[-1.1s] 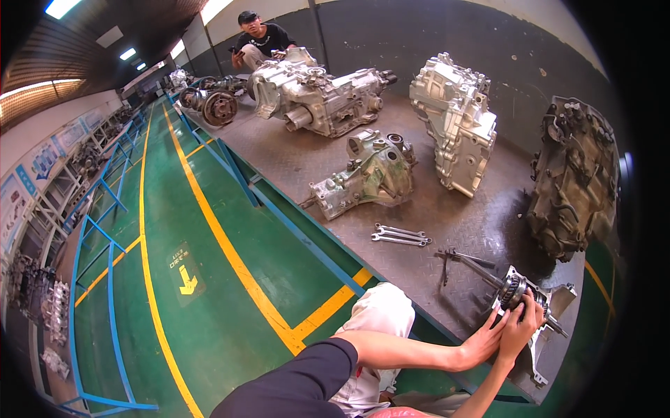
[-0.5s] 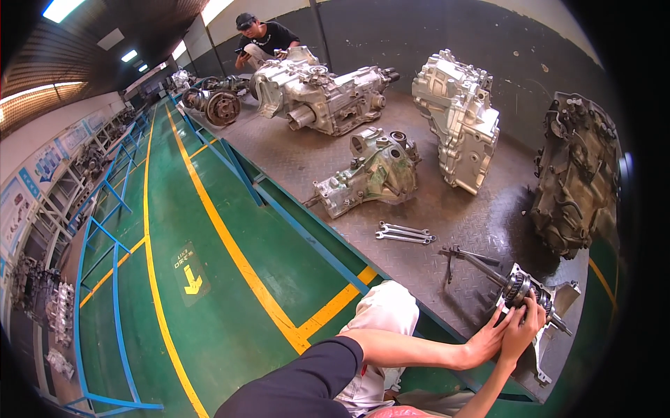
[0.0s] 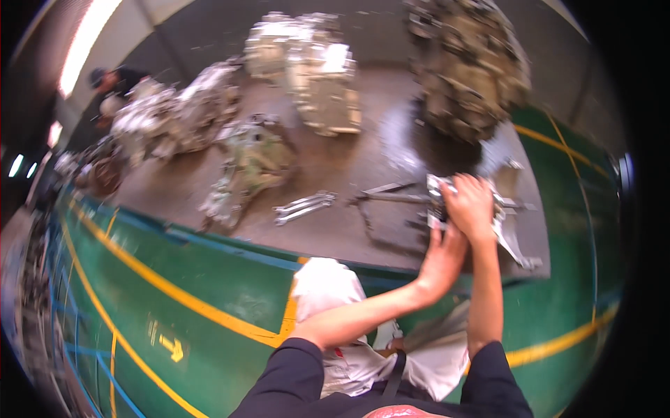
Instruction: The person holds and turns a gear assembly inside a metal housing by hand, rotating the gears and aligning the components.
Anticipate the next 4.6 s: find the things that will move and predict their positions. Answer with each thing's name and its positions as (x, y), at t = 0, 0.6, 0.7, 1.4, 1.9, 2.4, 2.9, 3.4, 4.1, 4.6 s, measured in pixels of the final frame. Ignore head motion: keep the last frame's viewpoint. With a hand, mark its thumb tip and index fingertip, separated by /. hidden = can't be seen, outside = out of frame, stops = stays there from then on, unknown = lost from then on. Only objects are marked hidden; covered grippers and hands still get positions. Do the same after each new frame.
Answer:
left hand: (457, 254)/(461, 227) (455, 269)/(466, 237) (454, 266)/(468, 234) (445, 267)/(457, 237) (444, 268)/(457, 239) (446, 261)/(455, 231) (445, 267)/(456, 239) (448, 263)/(460, 237) (442, 268)/(456, 238) (445, 261)/(456, 229)
right hand: (443, 188)/(455, 182) (441, 229)/(460, 205) (439, 235)/(460, 215) (437, 211)/(457, 190) (439, 193)/(458, 178) (438, 219)/(457, 200) (432, 198)/(449, 186) (428, 228)/(450, 201) (439, 203)/(455, 186) (440, 224)/(457, 204)

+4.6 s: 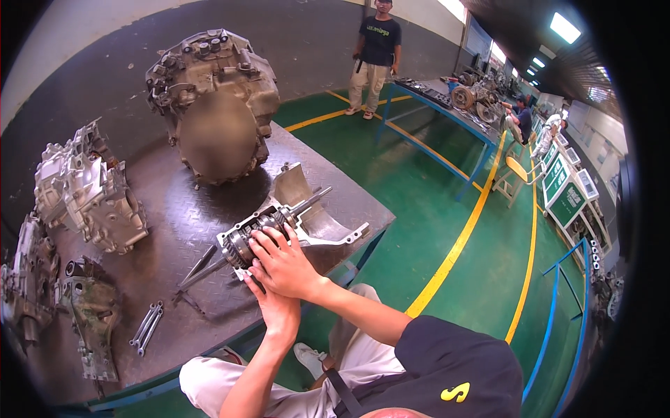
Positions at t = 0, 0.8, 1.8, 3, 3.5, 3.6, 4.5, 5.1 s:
steel gear shaft assembly: (260, 234) (256, 235) (257, 233) (259, 232) (254, 236) (254, 238) (225, 235) (231, 233)
left hand: (288, 286)/(273, 257) (245, 264)/(227, 244) (246, 267)/(237, 238) (246, 265)/(233, 239) (238, 275)/(219, 253) (219, 284)/(200, 262) (222, 336)/(204, 302) unknown
right hand: (250, 268)/(252, 242) (248, 257)/(250, 231) (246, 241)/(249, 226) (249, 242)/(251, 229) (246, 238)/(250, 221) (247, 233)/(253, 217) (285, 230)/(278, 217) (173, 304)/(151, 267)

